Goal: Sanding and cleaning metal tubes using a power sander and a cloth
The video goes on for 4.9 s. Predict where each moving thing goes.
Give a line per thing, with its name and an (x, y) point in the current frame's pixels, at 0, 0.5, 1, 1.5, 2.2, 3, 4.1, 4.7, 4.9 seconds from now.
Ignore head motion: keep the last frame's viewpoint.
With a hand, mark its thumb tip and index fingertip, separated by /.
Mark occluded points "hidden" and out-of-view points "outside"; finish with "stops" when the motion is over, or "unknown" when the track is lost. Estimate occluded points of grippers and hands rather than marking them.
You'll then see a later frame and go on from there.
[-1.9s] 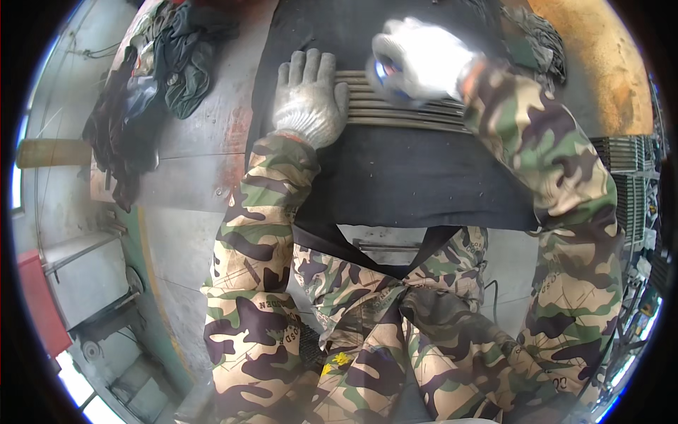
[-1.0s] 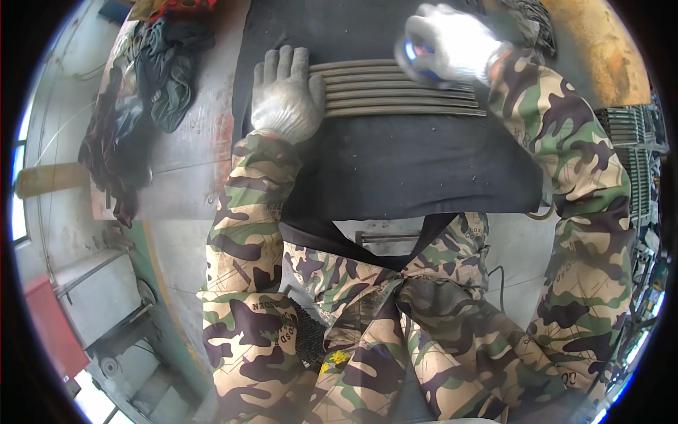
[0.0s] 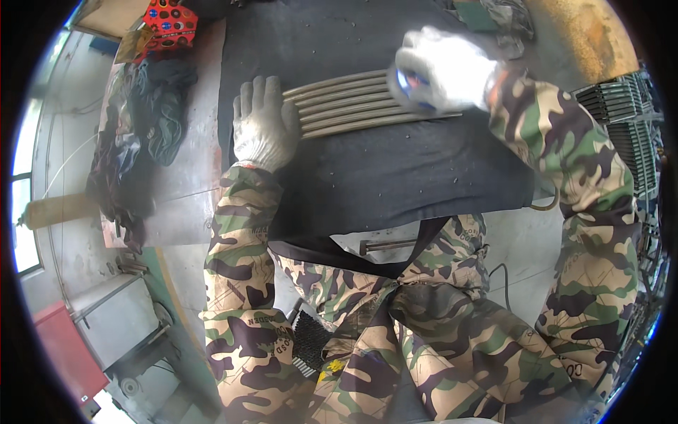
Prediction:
blue pneumatic orbital sander: (415, 85) (423, 86) (413, 75) (373, 89) (360, 84) (375, 114) (402, 75) (427, 83) (412, 86)
bundle of metal tubes: (355, 102) (356, 103) (351, 107) (351, 100) (343, 102) (344, 93) (348, 99) (360, 98) (348, 101)
left hand: (286, 103)/(274, 80) (289, 108)/(277, 86) (290, 112)/(278, 88) (307, 93)/(294, 70) (297, 91)/(283, 72) (291, 88)/(278, 68) (289, 97)/(274, 75) (297, 95)/(282, 72) (287, 105)/(272, 82)
right hand: (415, 82)/(412, 67) (425, 87)/(419, 67) (413, 82)/(405, 65) (373, 88)/(363, 71) (351, 93)/(348, 76) (377, 116)/(370, 101) (396, 67)/(394, 53) (421, 76)/(418, 61) (413, 82)/(403, 68)

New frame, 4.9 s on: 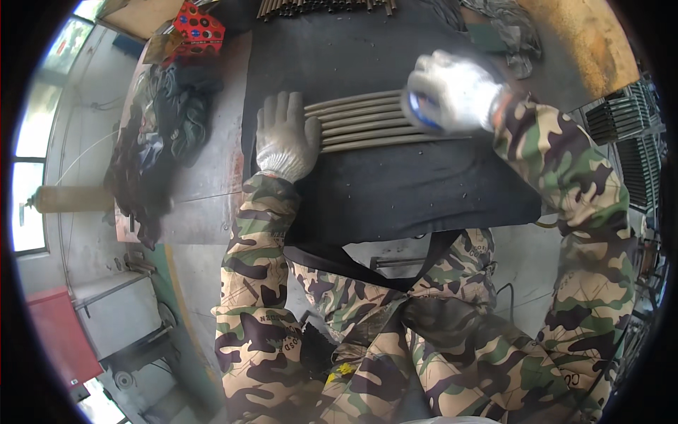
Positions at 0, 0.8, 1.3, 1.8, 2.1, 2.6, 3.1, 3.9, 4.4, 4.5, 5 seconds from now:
blue pneumatic orbital sander: (427, 107) (382, 122) (377, 104) (370, 100) (372, 102) (376, 96) (378, 118) (424, 111) (410, 108) (403, 119) (363, 101)
bundle of metal tubes: (368, 120) (356, 128) (361, 135) (364, 135) (371, 129) (375, 124) (367, 141) (375, 133) (373, 135) stops
left hand: (310, 120)/(297, 98) (321, 126)/(309, 98) (326, 125)/(311, 98) (325, 128)/(308, 102) (327, 119)/(309, 96) (329, 116)/(310, 92) (325, 137)/(303, 111) (322, 128)/(307, 103) (318, 135)/(303, 109) (322, 133)/(306, 108) (328, 134)/(312, 106)
right hand: (427, 103)/(419, 90) (378, 116)/(373, 103) (372, 95)/(366, 83) (366, 94)/(362, 86) (364, 92)/(362, 84) (367, 84)/(365, 74) (371, 106)/(367, 95) (424, 103)/(417, 91) (407, 104)/(401, 94) (402, 113)/(398, 102) (352, 90)/(356, 80)

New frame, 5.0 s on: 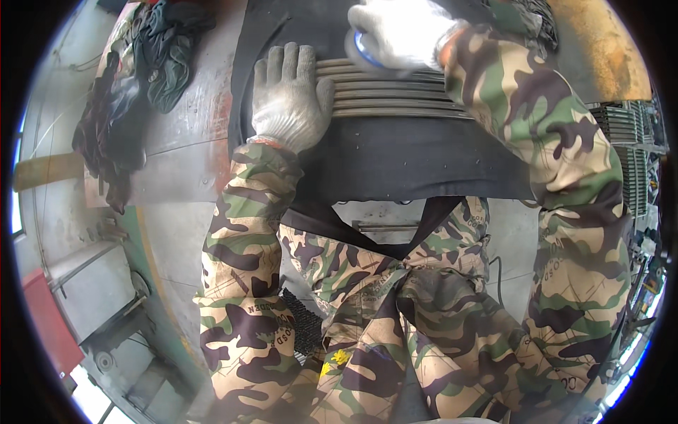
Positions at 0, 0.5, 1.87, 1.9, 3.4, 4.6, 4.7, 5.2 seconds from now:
blue pneumatic orbital sander: (373, 49) (372, 55) (445, 91) (444, 90) (565, 102) (531, 148) (531, 142) (534, 84)
left hand: (326, 80)/(310, 49) (329, 83)/(315, 52) (311, 65)/(296, 39) (313, 65)/(298, 39) (376, 149)/(377, 86) (521, 244)/(560, 199) (512, 248)/(550, 204) (350, 186)/(365, 129)
right hand: (363, 35)/(368, 26) (369, 37)/(378, 35) (444, 79)/(441, 67) (443, 83)/(440, 70) (586, 93)/(574, 75) (541, 152)/(525, 135) (548, 142)/(532, 123) (538, 71)/(540, 63)

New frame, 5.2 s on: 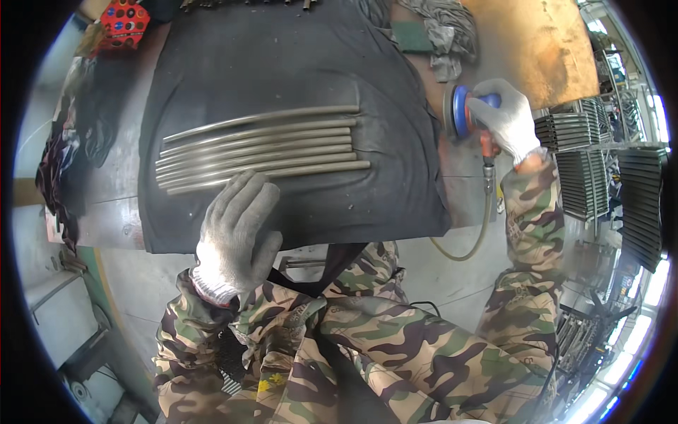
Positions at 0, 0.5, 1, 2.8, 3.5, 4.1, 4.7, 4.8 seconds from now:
blue pneumatic orbital sander: (469, 112) (478, 102) (486, 101) stops
bundle of metal tubes: (260, 147) (260, 147) (247, 156) (282, 182) (450, 42) (456, 47) (477, 25) (430, 29)
left hand: (264, 239)/(271, 186) (219, 202)/(197, 142) (216, 181)/(204, 120) (162, 185)/(167, 141) (187, 212)/(173, 166) (299, 123)/(313, 72) (356, 152)/(338, 84) (309, 132)/(292, 85)
right hand: (474, 99)/(478, 89) (476, 84)/(481, 81) (344, 164)/(333, 103) (321, 176)/(306, 153) (380, 114)/(389, 97) (391, 118)/(399, 104) (377, 105)/(384, 83) (330, 115)/(342, 86)

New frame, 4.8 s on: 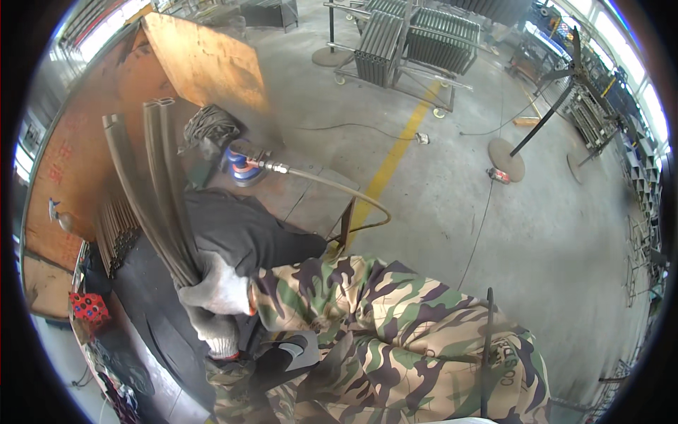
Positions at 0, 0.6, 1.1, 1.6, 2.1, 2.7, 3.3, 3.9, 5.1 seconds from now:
blue pneumatic orbital sander: (245, 164) (245, 164) (245, 164) (245, 164) (245, 164) (270, 149) (274, 139) (219, 247) (211, 275)
bundle of metal tubes: (164, 207) (203, 299) (200, 302) (206, 293) (203, 294) (215, 294) (214, 293) (204, 292) (200, 290)
left hand: (212, 294)/(183, 281) (185, 359)/(178, 349) (187, 353)/(178, 343) (206, 336)/(167, 322) (209, 333)/(167, 318) (215, 341)/(170, 324) (214, 342)/(171, 325) (194, 306)/(168, 302) (189, 294)/(163, 293)
right hand: (184, 295)/(179, 274) (186, 298)/(188, 303) (194, 275)/(187, 249) (226, 256)/(205, 231) (236, 266)/(203, 243) (230, 143)/(226, 125) (256, 137)/(262, 117) (214, 237)/(200, 220) (204, 267)/(191, 253)

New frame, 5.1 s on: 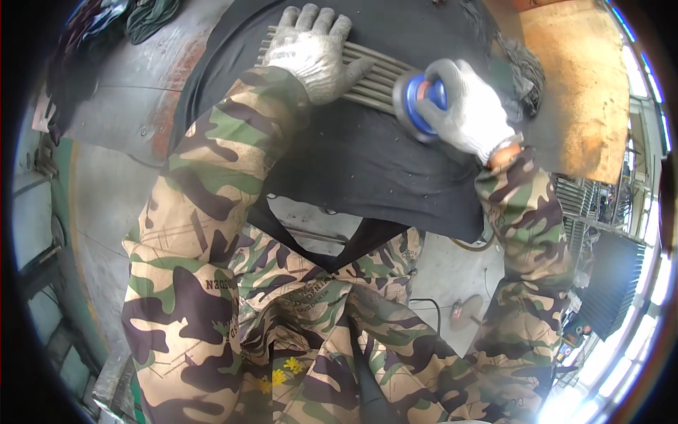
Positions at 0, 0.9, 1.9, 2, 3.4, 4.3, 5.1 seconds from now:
blue pneumatic orbital sander: (424, 104) (432, 90) (463, 108) (456, 104) (406, 80) (418, 74) (418, 72)
bundle of metal tubes: (369, 76) (374, 73) (386, 76) (381, 75) (352, 64) stops
left hand: (359, 60)/(340, 18) (369, 54)/(350, 17) (366, 48)/(359, 15) (363, 48)/(355, 14) (343, 35)/(334, 12) (348, 38)/(343, 10) (344, 33)/(338, 8)
right hand: (426, 91)/(433, 69) (433, 85)/(441, 61) (457, 99)/(460, 87) (450, 87)/(454, 77) (401, 62)/(404, 49) (415, 55)/(421, 50) (413, 56)/(421, 57)

